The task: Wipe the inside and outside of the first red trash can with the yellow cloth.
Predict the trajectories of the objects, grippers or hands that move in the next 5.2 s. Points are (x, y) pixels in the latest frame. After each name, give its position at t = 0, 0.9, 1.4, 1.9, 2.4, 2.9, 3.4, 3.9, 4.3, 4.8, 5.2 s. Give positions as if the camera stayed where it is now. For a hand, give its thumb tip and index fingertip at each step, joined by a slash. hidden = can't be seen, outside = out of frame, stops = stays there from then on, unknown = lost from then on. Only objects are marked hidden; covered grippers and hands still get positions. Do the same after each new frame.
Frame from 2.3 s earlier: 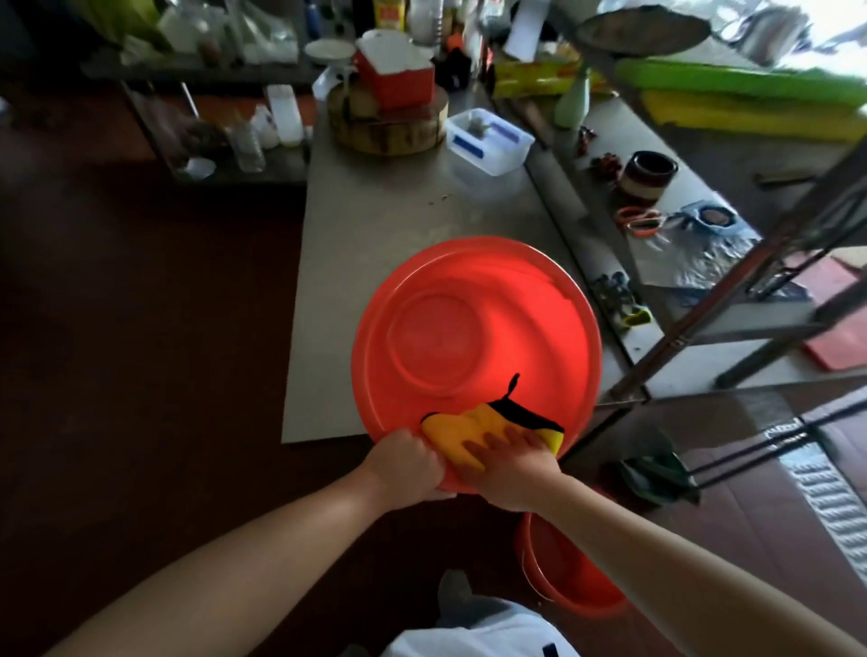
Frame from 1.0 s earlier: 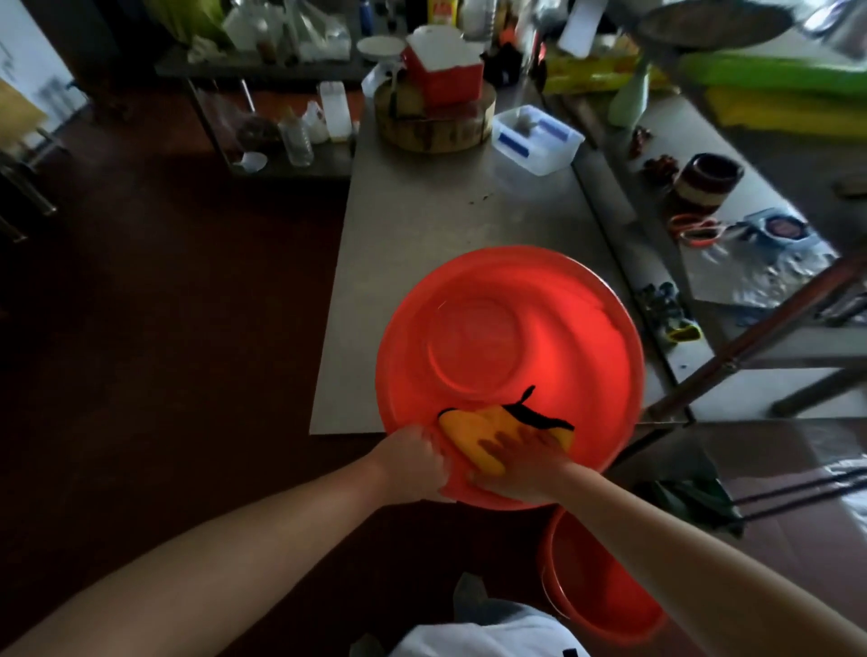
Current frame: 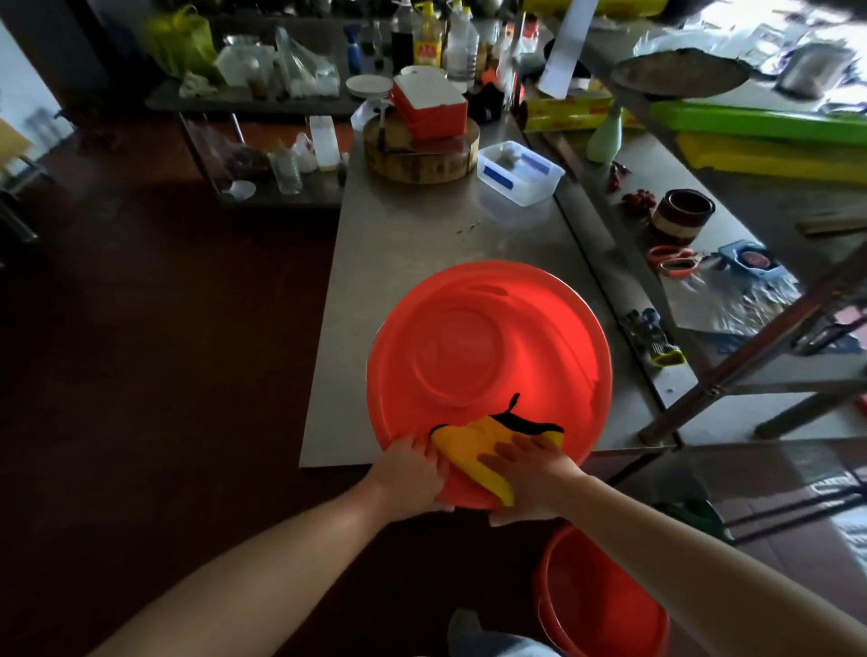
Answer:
red plastic bucket: (489, 379) (518, 394) (507, 385) (495, 375) (492, 372) (505, 382) (505, 381) (519, 374) (506, 370) (507, 372) (510, 356)
yellow cloth with black trim: (492, 446) (501, 418) (513, 403) (527, 387) (503, 423) (513, 447) (522, 455) (496, 409) (504, 437) (509, 429) (499, 399)
right hand: (489, 517)/(482, 455) (478, 437)/(494, 418) unknown

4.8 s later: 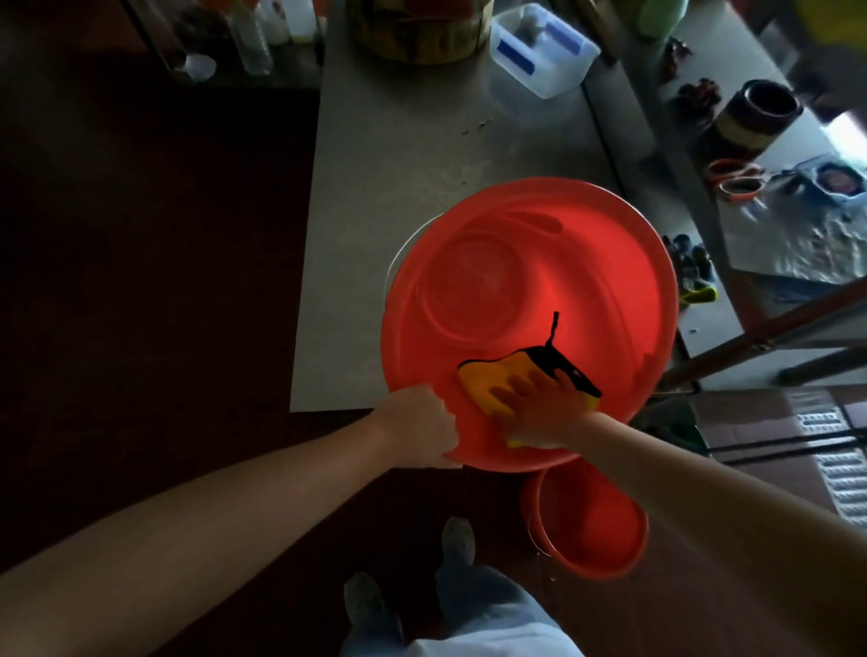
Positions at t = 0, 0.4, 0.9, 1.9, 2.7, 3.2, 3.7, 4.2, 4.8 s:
red plastic bucket: (528, 322) (533, 303) (516, 310) (536, 331) (548, 329) (543, 327) (541, 328) (538, 318) (551, 310)
yellow cloth with black trim: (523, 381) (510, 342) (514, 402) (511, 399) (500, 361) (529, 344) (542, 348) (537, 399) (514, 348)
left hand: (464, 465)/(434, 432) (475, 460)/(443, 433) (444, 447)/(407, 406) (461, 477)/(437, 431) (480, 483)/(439, 440) (486, 477)/(444, 426) (476, 473)/(435, 424) (479, 469)/(443, 423) (480, 471)/(442, 431)
right hand: (497, 415)/(495, 385) (485, 377)/(490, 356) (512, 485)/(492, 401) (487, 459)/(497, 398) (473, 384)/(474, 358) (499, 386)/(502, 374) (520, 386)/(518, 368) (513, 444)/(510, 412) (493, 377)/(483, 359)

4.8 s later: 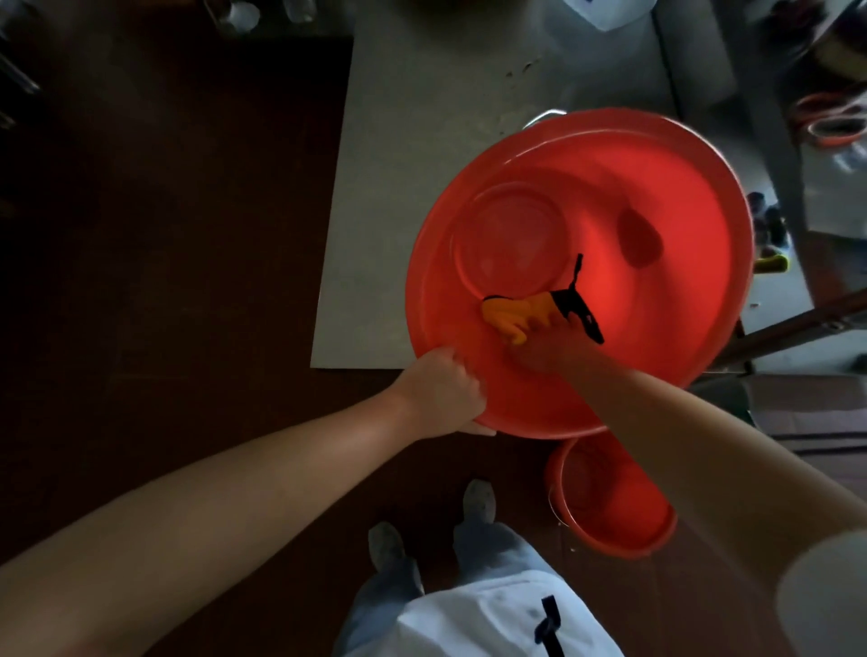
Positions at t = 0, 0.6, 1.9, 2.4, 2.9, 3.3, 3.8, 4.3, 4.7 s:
red plastic bucket: (577, 272) (566, 287) (559, 290) (516, 282) (557, 293) (555, 273) stops
yellow cloth with black trim: (538, 314) (552, 363) (516, 372) (525, 366) (522, 351) (500, 306) (532, 291) (560, 298) (553, 324)
left hand: (485, 439)/(450, 395) (476, 433)/(447, 386) (454, 426)/(429, 374) (378, 354)/(384, 322) (453, 424)/(436, 377) (478, 416)/(451, 375) (497, 419)/(463, 380) (491, 424)/(457, 384) (477, 425)/(445, 386)
right hand: (512, 343)/(504, 324) (522, 407)/(535, 371) (484, 423)/(505, 371) (529, 433)/(510, 370) (496, 400)/(521, 357) (459, 335)/(469, 311) (484, 322)/(488, 310) (536, 341)/(558, 326) (519, 359)/(538, 323)

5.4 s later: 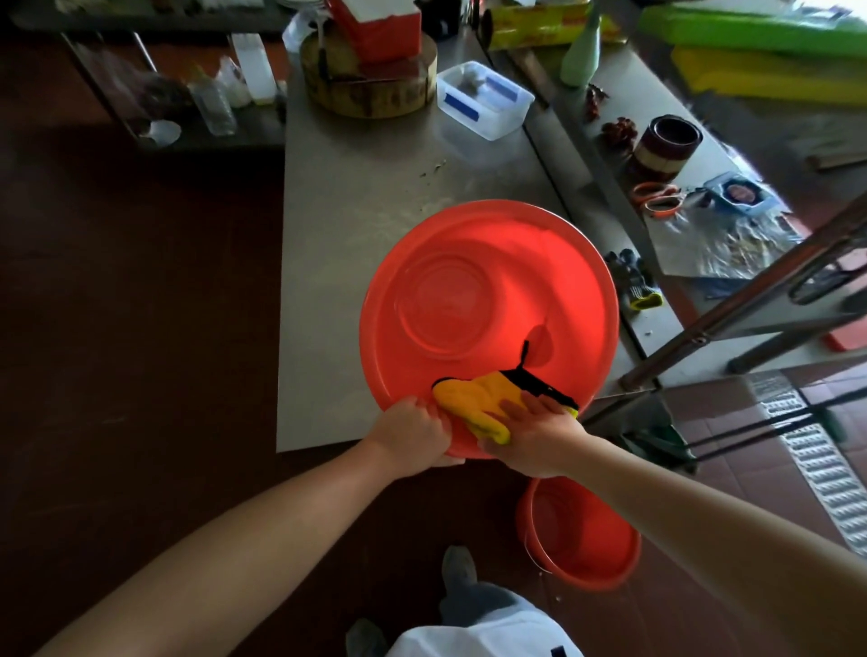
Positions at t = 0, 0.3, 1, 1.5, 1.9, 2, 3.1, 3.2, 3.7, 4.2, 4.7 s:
red plastic bucket: (488, 328) (505, 333) (505, 336) (494, 325) (502, 311) (501, 313) (481, 292) (478, 293) (494, 320) (498, 318) (507, 325)
yellow cloth with black trim: (496, 400) (485, 367) (504, 399) (484, 376) (468, 351) (470, 354) (457, 378) (460, 380) (461, 379) (474, 357) (502, 367)
left hand: (457, 470)/(422, 437) (460, 468)/(426, 440) (451, 469)/(420, 437) (464, 464)/(432, 432) (463, 463)/(434, 432) (466, 457)/(437, 427) (433, 411)/(416, 387) (418, 397)/(408, 387) (436, 455)/(405, 408) (457, 468)/(423, 436) (467, 468)/(432, 443)
right hand: (478, 441)/(484, 405) (476, 401)/(479, 391) (487, 441)/(492, 407) (471, 414)/(476, 389) (454, 378)/(449, 357) (454, 386)/(456, 361) (476, 427)/(462, 382) (477, 427)/(471, 385) (442, 407)/(442, 384) (445, 383)/(443, 364) (486, 405)/(479, 378)

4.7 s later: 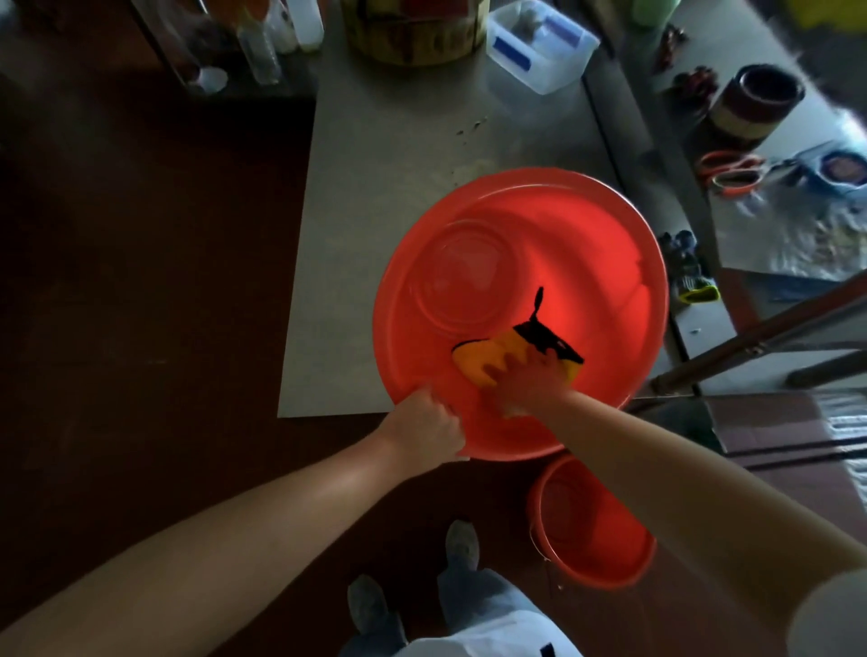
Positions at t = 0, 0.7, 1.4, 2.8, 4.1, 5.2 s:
red plastic bucket: (520, 313) (506, 303) (492, 312) (453, 231) (415, 250) (416, 259)
yellow cloth with black trim: (515, 356) (498, 356) (504, 388) (481, 290) (446, 328) (495, 316)
left hand: (458, 464)/(423, 434) (479, 453)/(437, 432) (451, 462)/(412, 435) (476, 370)/(420, 347) (382, 320)/(369, 284) (355, 318)/(367, 295)
right hand: (492, 395)/(489, 365) (475, 389)/(473, 362) (475, 424)/(474, 391) (472, 299)/(486, 300) (394, 312)/(419, 304) (457, 350)/(460, 300)

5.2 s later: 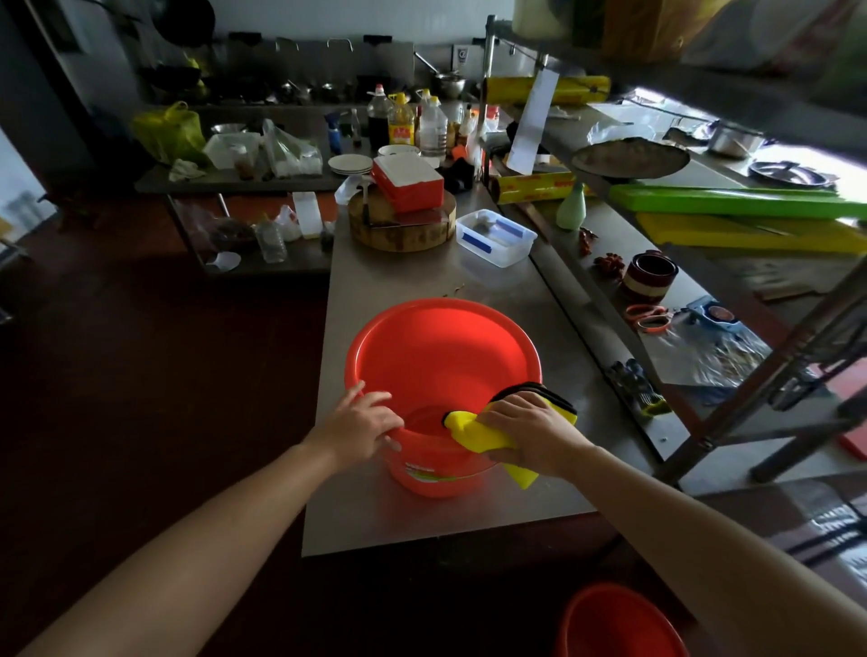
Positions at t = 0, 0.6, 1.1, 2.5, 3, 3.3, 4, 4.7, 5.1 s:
red plastic bucket: (443, 390) (447, 393) (442, 387) (445, 384) (452, 382) (439, 384) (438, 380) (425, 378) (422, 382)
yellow cloth with black trim: (508, 429) (502, 444) (486, 442) (479, 448) (473, 449) (505, 424) (503, 413) (517, 405) (556, 411)
left hand: (398, 440)/(404, 421) (414, 455)/(412, 436) (428, 448)/(417, 427) (398, 446)/(402, 428) (419, 451)/(411, 431) (364, 417)/(374, 403) (423, 445)/(433, 427) (395, 435)/(420, 413) (384, 436)/(417, 407)
right hand: (483, 458)/(478, 419) (471, 464)/(470, 426) (443, 454)/(450, 421) (451, 462)/(457, 426) (432, 454)/(448, 428) (487, 451)/(483, 413) (490, 430)/(480, 402) (527, 420)/(519, 389) (563, 417)/(560, 388)

